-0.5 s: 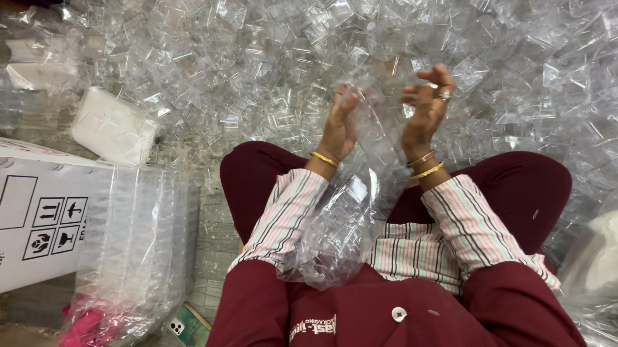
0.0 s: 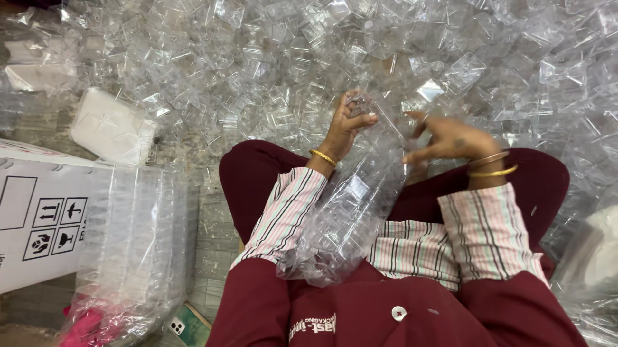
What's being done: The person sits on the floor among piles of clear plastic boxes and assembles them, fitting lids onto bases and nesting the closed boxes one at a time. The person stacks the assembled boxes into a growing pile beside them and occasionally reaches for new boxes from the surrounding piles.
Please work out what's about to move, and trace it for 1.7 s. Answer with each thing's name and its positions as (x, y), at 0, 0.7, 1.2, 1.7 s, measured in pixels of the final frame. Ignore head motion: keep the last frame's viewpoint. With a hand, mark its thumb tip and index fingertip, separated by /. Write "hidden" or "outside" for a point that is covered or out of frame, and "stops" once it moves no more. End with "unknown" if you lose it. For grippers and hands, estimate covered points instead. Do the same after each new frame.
stack of clear plastic boxes: (377, 120) (362, 99) (240, 114) (210, 229)
left hand: (369, 117)/(361, 90) (362, 123)/(360, 92) (261, 134)/(268, 130) (229, 225)/(206, 220)
right hand: (405, 158)/(409, 112) (379, 126)/(385, 90) (375, 118)/(380, 88) (394, 88)/(393, 71)

